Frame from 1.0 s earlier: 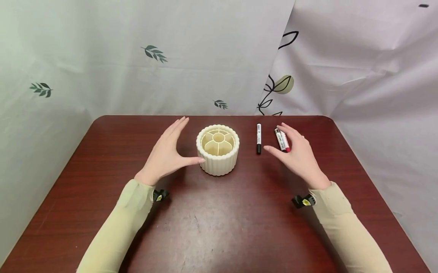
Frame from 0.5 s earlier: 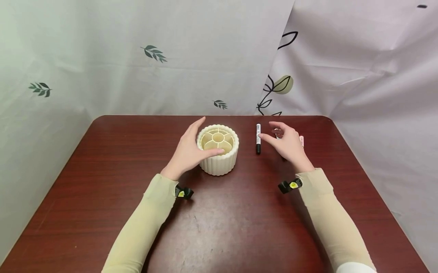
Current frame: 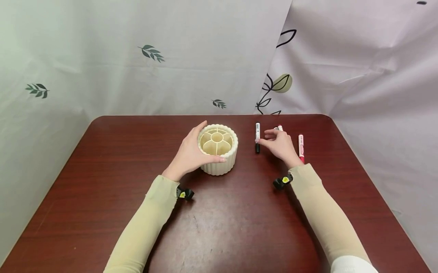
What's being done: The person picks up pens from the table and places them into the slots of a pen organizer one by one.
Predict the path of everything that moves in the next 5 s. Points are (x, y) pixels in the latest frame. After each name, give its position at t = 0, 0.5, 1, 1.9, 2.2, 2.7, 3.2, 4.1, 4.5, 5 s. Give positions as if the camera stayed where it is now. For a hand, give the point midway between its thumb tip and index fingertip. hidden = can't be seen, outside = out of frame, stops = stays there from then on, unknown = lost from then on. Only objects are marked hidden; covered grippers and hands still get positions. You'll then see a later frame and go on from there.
white marker with black cap: (257, 138) (257, 138) (259, 137) (260, 132) (261, 127) (264, 115) (252, 114) (230, 136) (231, 135) (226, 127)
left hand: (213, 138) (213, 140) (213, 140) (213, 140) (213, 140) (213, 140) (213, 140) (213, 140) (208, 142) (202, 145)
right hand: (259, 136) (255, 140) (256, 137) (258, 129) (260, 125) (262, 115) (247, 116) (231, 136) (235, 135) (268, 135)

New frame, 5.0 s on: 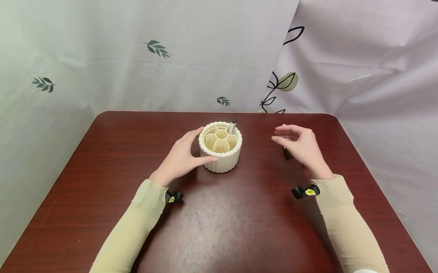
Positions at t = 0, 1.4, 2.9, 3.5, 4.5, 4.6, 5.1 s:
white marker with red cap: (306, 147) (306, 147) (307, 148) (309, 136) (300, 122) (298, 120) (281, 117)
left hand: (206, 143) (216, 140) (216, 140) unknown
right hand: (272, 133) (307, 140) (305, 142) (309, 126) (300, 111) (300, 110) (283, 109)

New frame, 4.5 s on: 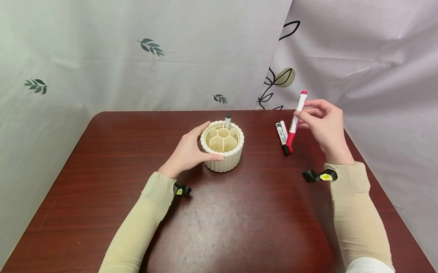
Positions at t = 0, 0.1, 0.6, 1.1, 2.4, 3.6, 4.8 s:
white marker with red cap: (296, 118) (295, 117) (277, 114) (257, 118) (237, 130) (228, 121) (228, 121)
left hand: (213, 138) (213, 138) (212, 139) (213, 139) (213, 138) (203, 144) unknown
right hand: (297, 107) (296, 107) (279, 106) (259, 112) (235, 128) (292, 120) (284, 135)

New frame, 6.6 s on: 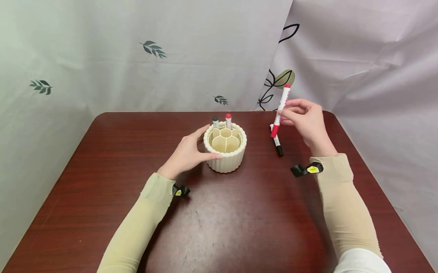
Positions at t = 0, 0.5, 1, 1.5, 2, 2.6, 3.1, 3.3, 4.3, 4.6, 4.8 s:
white marker with red cap: (281, 111) (273, 107) (259, 118) (244, 126) (241, 128) (232, 123) stops
left hand: (213, 140) (213, 140) (212, 140) (212, 140) (213, 140) (208, 149) (205, 147) (208, 140) (216, 140) stops
right hand: (279, 107) (272, 106) (258, 118) (242, 127) (238, 133) (259, 129) (278, 128) (276, 130) (274, 132) (275, 130) (276, 128)

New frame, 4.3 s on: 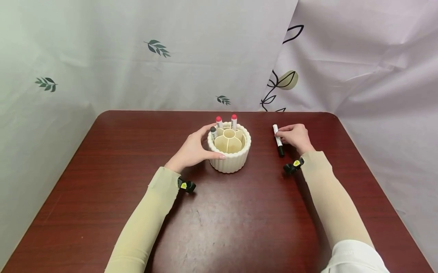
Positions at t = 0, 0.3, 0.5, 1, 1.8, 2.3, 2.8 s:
white marker with black cap: (279, 140) (281, 139) (282, 137) (279, 130) (275, 112) (266, 110) (252, 117)
right hand: (276, 133) (277, 131) (278, 129) (277, 120) (273, 107) (265, 110) (248, 121)

